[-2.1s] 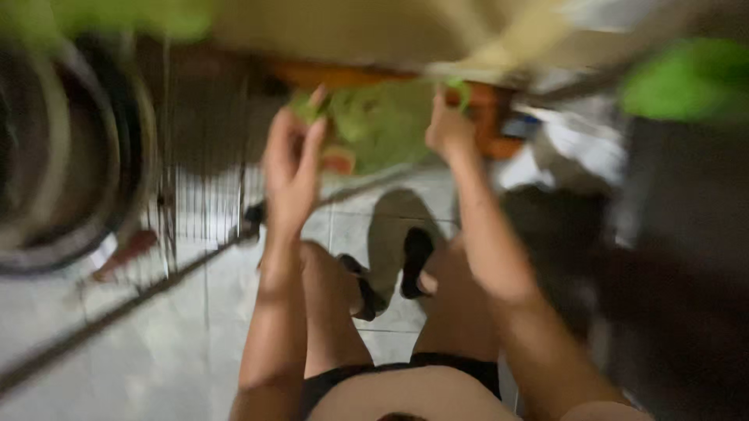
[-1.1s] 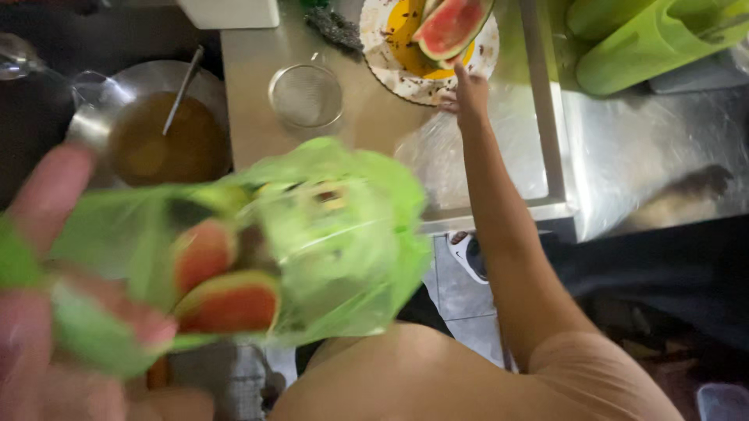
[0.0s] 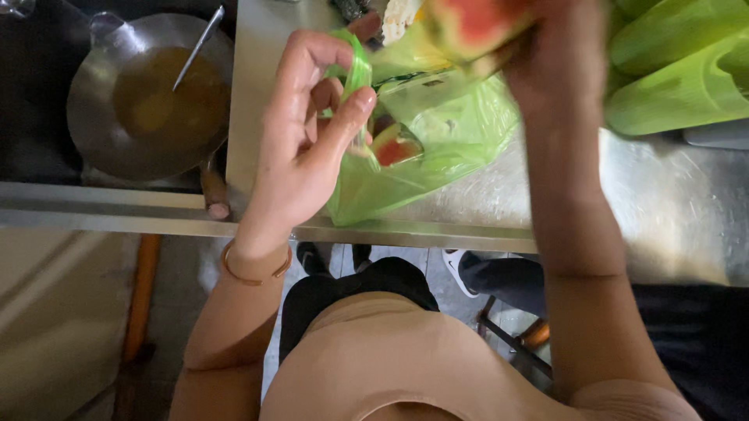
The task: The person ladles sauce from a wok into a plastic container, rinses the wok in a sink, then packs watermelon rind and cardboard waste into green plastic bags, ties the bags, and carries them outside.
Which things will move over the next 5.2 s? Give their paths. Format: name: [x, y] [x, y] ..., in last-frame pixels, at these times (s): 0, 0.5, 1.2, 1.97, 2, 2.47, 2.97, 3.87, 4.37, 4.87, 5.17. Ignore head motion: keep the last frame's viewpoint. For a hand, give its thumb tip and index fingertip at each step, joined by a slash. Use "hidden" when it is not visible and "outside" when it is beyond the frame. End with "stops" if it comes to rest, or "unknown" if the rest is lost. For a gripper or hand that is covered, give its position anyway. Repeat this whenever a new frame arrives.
green plastic bag of watermelon rinds: [421, 140] [330, 174] [277, 164] [337, 152] [339, 152] [400, 168] [428, 144] [452, 115] [461, 111] [439, 119] [426, 132]
round yellow and white cardboard cake board: [404, 23] [404, 23] [404, 23] [404, 23] [404, 23] [404, 23] [404, 23] [525, 37] [527, 33] [532, 37] [556, 11]
stack of watermelon rinds: [480, 26] [476, 39] [354, 101] [361, 114] [362, 117] [407, 143] [424, 106] [426, 79] [430, 76] [413, 68] [414, 66]
left hand: [366, 99]/[348, 81] [321, 58]/[304, 47] [321, 81]/[287, 52] [240, 48]/outside [246, 49]/outside [332, 77]/[307, 61] [362, 114]/[349, 100] [350, 78]/[338, 68] [355, 77]/[342, 65] [349, 68]/[344, 59] [345, 67]/[339, 52]
right hand: outside [506, 67]/[531, 15] [413, 104]/[375, 56] [504, 111]/[513, 96] [503, 113]/[514, 101] [523, 174]/[525, 165] [543, 68]/[548, 60] [561, 47]/[564, 49] [556, 32]/[588, 14] [563, 65]/[568, 58] [598, 30]/[613, 14]

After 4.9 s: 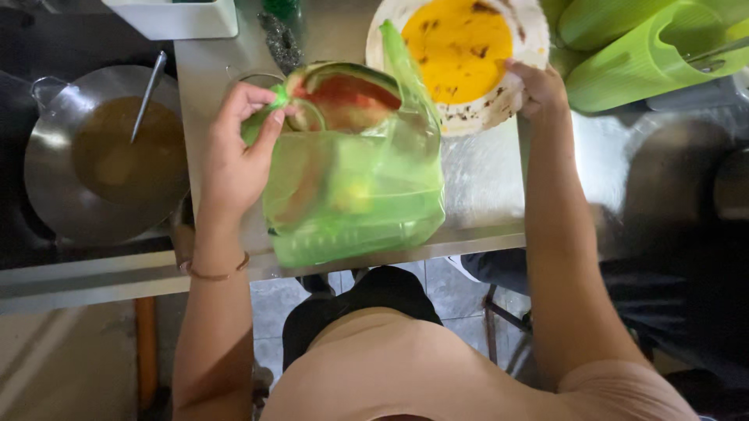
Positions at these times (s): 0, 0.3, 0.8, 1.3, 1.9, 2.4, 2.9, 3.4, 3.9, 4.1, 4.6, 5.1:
green plastic bag of watermelon rinds: [355, 181] [357, 180] [349, 252] stops
round yellow and white cardboard cake board: [459, 49] [473, 26] [353, 69] [327, 95] [343, 98] [347, 98] [360, 111] [350, 106] [354, 99] [343, 100] [344, 109] [340, 84]
left hand: [279, 113]/[271, 105] [281, 105]/[272, 90] [273, 32]/[275, 10] [277, 84]/[262, 51] [292, 62]/[275, 24] [296, 51]/[285, 13] [281, 72]/[267, 39] [290, 88]/[271, 47] [295, 77]/[277, 35] [284, 71]/[264, 40] [240, 25]/[314, 21] [264, 21]/[305, 32]
right hand: [509, 56]/[514, 46] [536, 16]/outside [468, 23]/outside [435, 67]/[435, 30] [442, 59]/[457, 24] [487, 27]/[448, 17] [546, 29]/outside [418, 59]/[402, 60] [397, 77]/[398, 74] [395, 64]/[401, 58] [398, 55]/[387, 49] [388, 69]/[378, 64]

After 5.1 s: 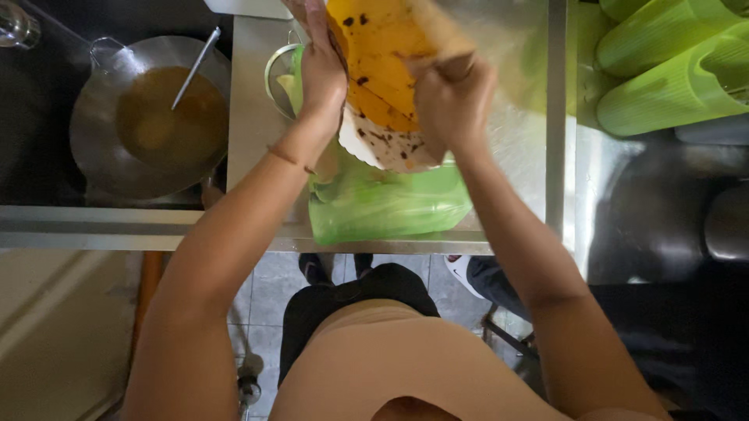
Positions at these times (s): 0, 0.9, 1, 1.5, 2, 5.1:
round yellow and white cardboard cake board: [386, 68] [389, 40] [385, 38] [394, 74] [430, 78] [469, 104]
left hand: [318, 12]/[351, 30] outside outside [335, 15]/[350, 21] [356, 28]/[358, 40] [403, 39]/[405, 41]
right hand: [426, 70]/[417, 64] [400, 57]/[441, 2] [384, 79]/[431, 13] [425, 106]/[399, 76] [491, 102]/[440, 77] [449, 55]/[440, 51]

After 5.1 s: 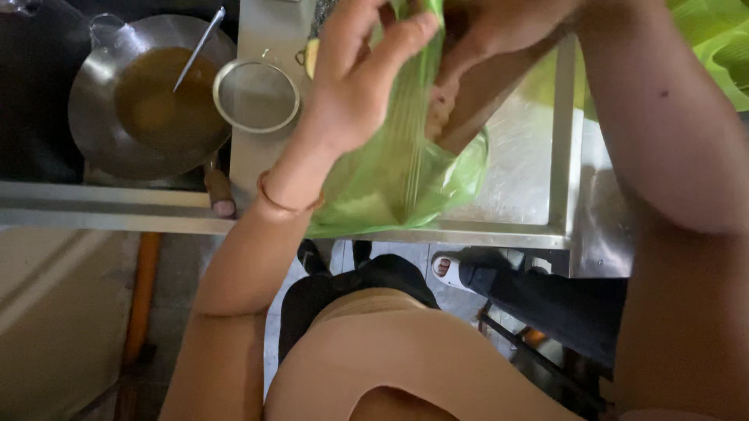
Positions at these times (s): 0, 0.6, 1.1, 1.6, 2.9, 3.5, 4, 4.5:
green plastic bag of watermelon rinds: [398, 175] [379, 186] [391, 173] [481, 149] [381, 153] [364, 178] [393, 182] [377, 170]
round yellow and white cardboard cake board: [480, 94] [427, 93] [437, 96] [457, 114] [343, 148] [345, 125] [406, 120] [389, 118]
large curved watermelon rind: hidden hidden hidden hidden [439, 17] [401, 67] [502, 77] [435, 80]
left hand: [424, 18]/[425, 21] [355, 41]/[362, 12] [337, 61]/[341, 27] [373, 83]/[373, 83] [255, 128]/[242, 134] [274, 95]/[256, 111] [328, 41]/[324, 47] [364, 40]/[360, 35]
right hand: [462, 42]/[452, 38] [426, 39]/[411, 27] [508, 55]/[495, 37] [554, 110]/[549, 104] outside [402, 127]/[396, 81] [499, 91]/[483, 41] [419, 134]/[419, 54]

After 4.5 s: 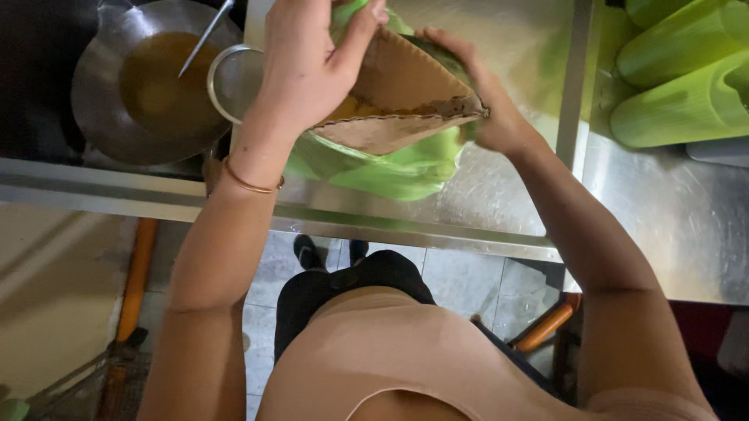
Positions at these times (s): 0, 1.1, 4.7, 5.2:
green plastic bag of watermelon rinds: [380, 158] [390, 142] [8, 344] [54, 360]
round yellow and white cardboard cake board: [398, 99] [342, 160] outside [24, 363]
large curved watermelon rind: [451, 64] [401, 123] hidden [56, 324]
left hand: [375, 5]/[371, 0] [215, 85]/[197, 88] outside unknown
right hand: [429, 123]/[435, 34] [434, 24]/outside outside [15, 362]/[24, 346]

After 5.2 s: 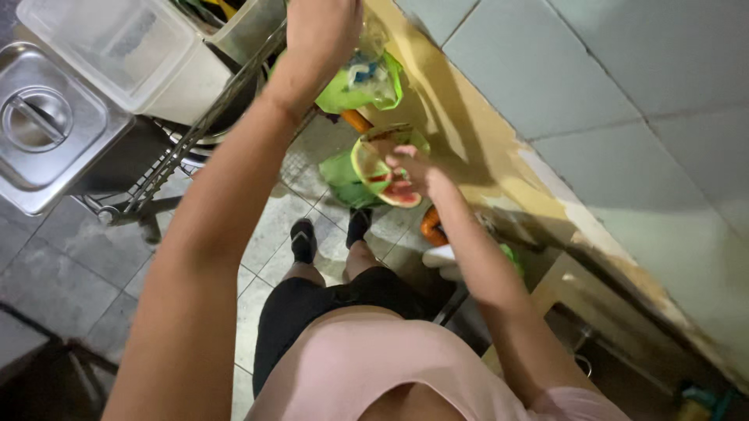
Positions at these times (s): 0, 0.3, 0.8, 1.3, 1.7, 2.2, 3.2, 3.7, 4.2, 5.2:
green plastic bag of watermelon rinds: [372, 170] [361, 151] [355, 147] [386, 169] [415, 191] [319, 250] outside outside outside outside
green plastic bag of plastic wrappers: [360, 80] [357, 75] [351, 68] [397, 86] [383, 103] [250, 215] outside outside outside outside
round yellow and white cardboard cake board: [384, 150] [366, 133] [365, 122] [404, 145] [419, 169] hidden hidden hidden hidden hidden
large curved watermelon rind: [400, 193] [395, 163] [387, 146] [437, 164] [449, 177] hidden hidden hidden hidden hidden
right hand: [389, 157]/[397, 147] [382, 98]/[401, 105] [384, 88]/[382, 90] [445, 123]/[438, 126] [451, 148]/[442, 150] [307, 218]/[314, 212] outside outside outside outside

